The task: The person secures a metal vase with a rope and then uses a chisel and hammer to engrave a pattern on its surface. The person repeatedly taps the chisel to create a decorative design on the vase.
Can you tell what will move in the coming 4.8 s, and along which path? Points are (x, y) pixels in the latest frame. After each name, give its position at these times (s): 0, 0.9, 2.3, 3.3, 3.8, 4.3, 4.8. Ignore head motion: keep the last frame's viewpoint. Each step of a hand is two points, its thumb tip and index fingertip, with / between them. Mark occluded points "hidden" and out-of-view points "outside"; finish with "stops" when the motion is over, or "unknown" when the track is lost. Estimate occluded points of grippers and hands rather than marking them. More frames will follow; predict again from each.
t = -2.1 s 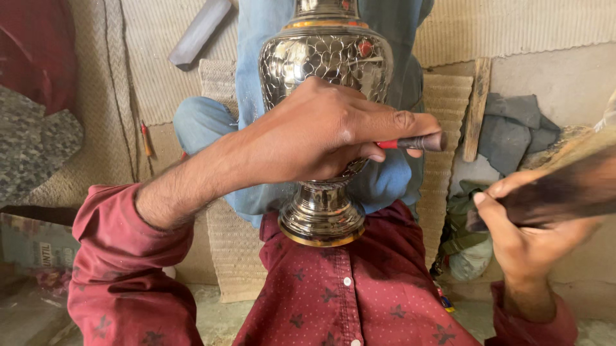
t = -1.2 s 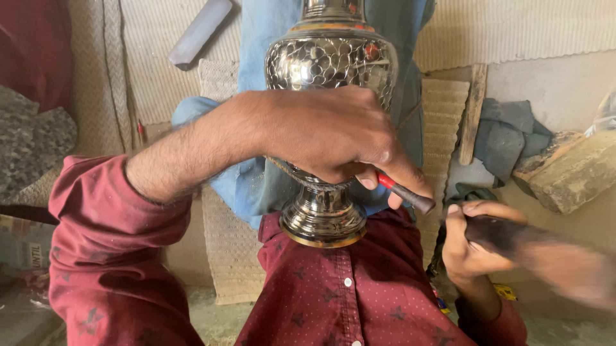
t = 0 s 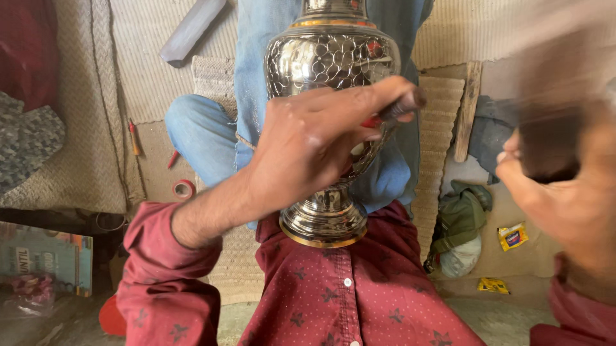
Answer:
small chisel with red band: (390, 111) (381, 111) (392, 105) (368, 109) (320, 119) (361, 125) (401, 140)
dark wooden mallet stick: (553, 101) (507, 87) (538, 172) (517, 68) (465, 33) (502, 90) (602, 132)
left hand: (364, 130)/(405, 84) (371, 131)/(384, 86) (377, 143)/(419, 86) (354, 128)/(367, 78) (340, 127)/(311, 100) (367, 134)/(368, 90) (382, 156)/(419, 115)
right hand: (504, 159)/(567, 103) (525, 155)/(547, 98) (470, 190)/(549, 173) (549, 135)/(561, 136) (555, 102)/(553, 89) (565, 146)/(571, 128) (536, 179)/(613, 141)

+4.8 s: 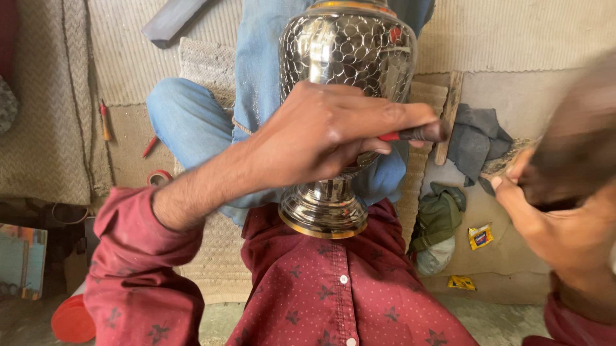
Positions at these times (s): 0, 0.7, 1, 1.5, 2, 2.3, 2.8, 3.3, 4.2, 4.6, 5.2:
small chisel with red band: (409, 134) (406, 184) (411, 187) (397, 115) (380, 109) (352, 105) (336, 125) (351, 127) (383, 130) (399, 145) (402, 191)
dark wooden mallet stick: (573, 139) (559, 277) (492, 210) (585, 148) (503, 91) (597, 52) (432, 81) (395, 91) (507, 114) (498, 152) (499, 226)
left hand: (387, 150)/(431, 109) (369, 178)/(440, 180) (384, 173)/(448, 180) (380, 143)/(412, 82) (370, 131)/(385, 83) (357, 121)/(357, 71) (340, 128)/(325, 101) (334, 142)/(292, 117) (376, 142)/(402, 102) (379, 153)/(419, 126) (369, 180)/(433, 198)
right hand: (514, 181)/(583, 147) (487, 206)/(523, 212) (483, 205)/(530, 209) (521, 173)/(598, 149) (530, 142)/(552, 116) (539, 114)/(553, 75) (524, 109)/(539, 65) (505, 114)/(518, 67) (541, 163)/(565, 120) (520, 176)/(532, 172) (465, 192)/(485, 199)

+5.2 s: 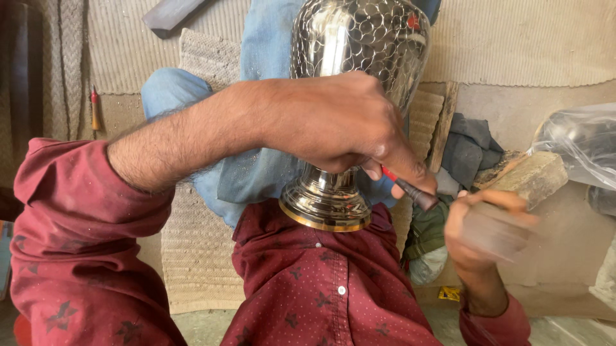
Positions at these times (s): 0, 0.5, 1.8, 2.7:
small chisel with red band: (406, 186) (436, 150) (409, 173) (310, 112)
dark wooden mallet stick: (496, 231) (515, 255) (532, 252) (486, 56)
left hand: (373, 176)/(438, 194) (407, 160)/(461, 156) (385, 179)/(445, 180) (333, 126)/(300, 100)
right hand: (461, 197)/(482, 204) (417, 212)/(501, 208) (458, 195)/(482, 202) (511, 133)/(536, 69)

